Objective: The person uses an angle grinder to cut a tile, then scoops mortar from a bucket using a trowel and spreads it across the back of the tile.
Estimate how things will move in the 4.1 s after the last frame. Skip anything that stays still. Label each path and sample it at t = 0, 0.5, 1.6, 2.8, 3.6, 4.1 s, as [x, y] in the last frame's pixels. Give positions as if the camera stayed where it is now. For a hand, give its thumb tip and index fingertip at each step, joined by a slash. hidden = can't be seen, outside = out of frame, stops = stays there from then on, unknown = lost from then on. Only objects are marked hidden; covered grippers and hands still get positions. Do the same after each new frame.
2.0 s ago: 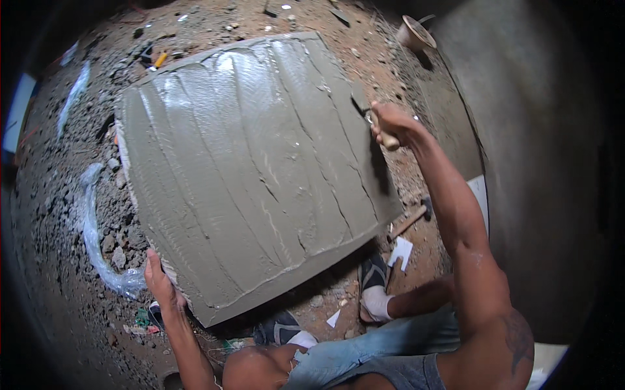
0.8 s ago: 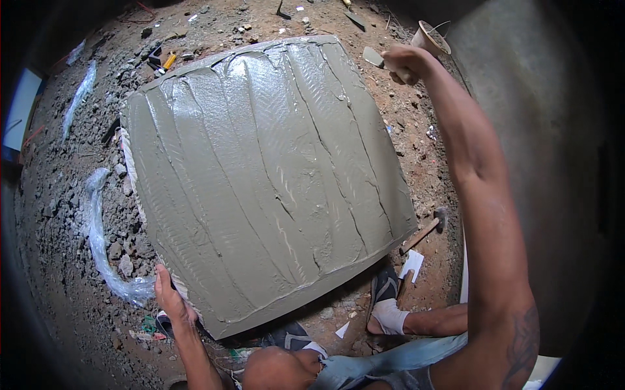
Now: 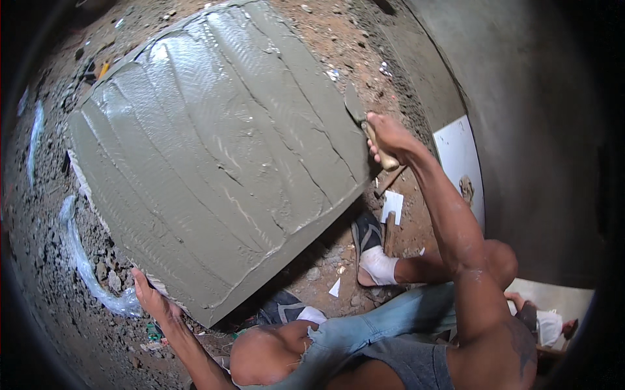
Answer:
wooden-handled trowel: [363, 122] [377, 67] [372, 169] [291, 94] [287, 146] [136, 108]
large mortar-coated tile: [221, 156] [225, 147] [237, 156] [208, 163] [199, 167] [199, 167]
left hand: [134, 268]/[143, 256] [132, 265]/[140, 254] [117, 261]/[128, 256] [143, 292]/[157, 285] [167, 318]/[172, 308] [184, 331]/[188, 326]
right hand: [370, 113]/[369, 131] [382, 96]/[381, 88] [389, 181]/[384, 165] [296, 91]/[307, 104] [317, 161]/[321, 144] [158, 107]/[163, 88]

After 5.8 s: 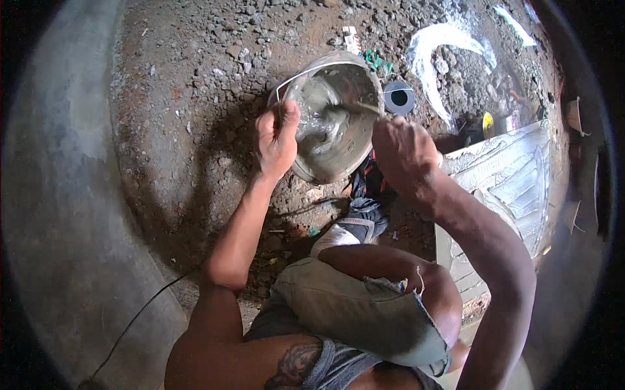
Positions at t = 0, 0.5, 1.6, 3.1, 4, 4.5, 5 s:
wooden-handled trowel: [367, 107] [332, 161] [497, 252] [470, 276] [466, 278] [459, 276] [490, 220]
bucket of mortar: [327, 117] [329, 121] [289, 105] stops
left hand: [292, 102]/[294, 120] [281, 113]/[285, 128] [406, 174]/[401, 168] [372, 228]/[357, 224] [376, 225]/[359, 224] stops
right hand: [386, 131]/[388, 120] [349, 190]/[349, 175] [495, 261]/[483, 262] [468, 285]/[461, 289] [472, 292]/[472, 295] [456, 282]/[449, 289] [489, 231]/[478, 236]

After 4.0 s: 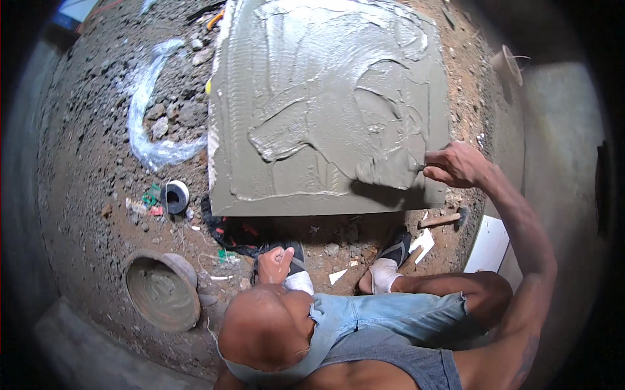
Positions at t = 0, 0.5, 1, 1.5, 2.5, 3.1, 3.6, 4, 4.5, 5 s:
wooden-handled trowel: [400, 170] [397, 172] [321, 122] [393, 61] [259, 176] [302, 161] [391, 161] [288, 22] [293, 172] [342, 17]
right hand: [424, 169]/[433, 164] [399, 184]/[410, 189] [332, 132]/[342, 142] [395, 45]/[391, 65] [279, 176]/[295, 174] [335, 159]/[347, 157] [396, 174]/[396, 188] [296, 24]/[316, 50] [315, 188]/[334, 183] [356, 21]/[370, 32]

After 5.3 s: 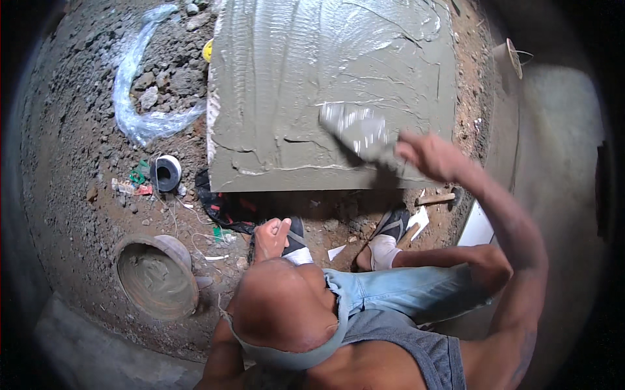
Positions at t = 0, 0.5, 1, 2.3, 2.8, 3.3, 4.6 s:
wooden-handled trowel: [369, 136] [402, 18] [408, 175] [451, 50] outside [427, 16] [464, 105]
right hand: [400, 141]/[406, 139] [418, 26]/[425, 36] [435, 181]/[441, 175] [460, 58]/[463, 73] outside/[362, 9] [439, 21]/[446, 36] [466, 109]/[466, 127]

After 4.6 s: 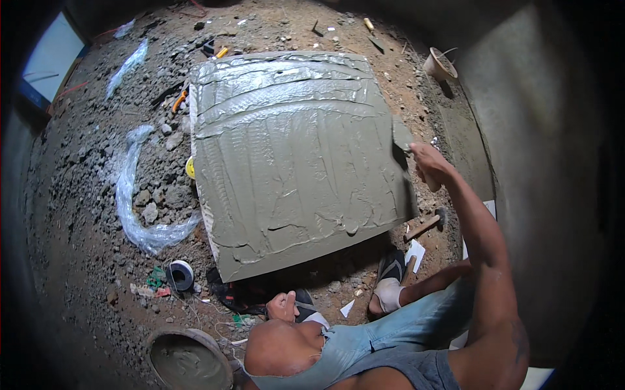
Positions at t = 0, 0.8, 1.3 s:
wooden-handled trowel: [404, 140] [365, 166] [271, 228]
right hand: [407, 143]/[414, 158] [376, 177]/[381, 182] [292, 244]/[303, 241]

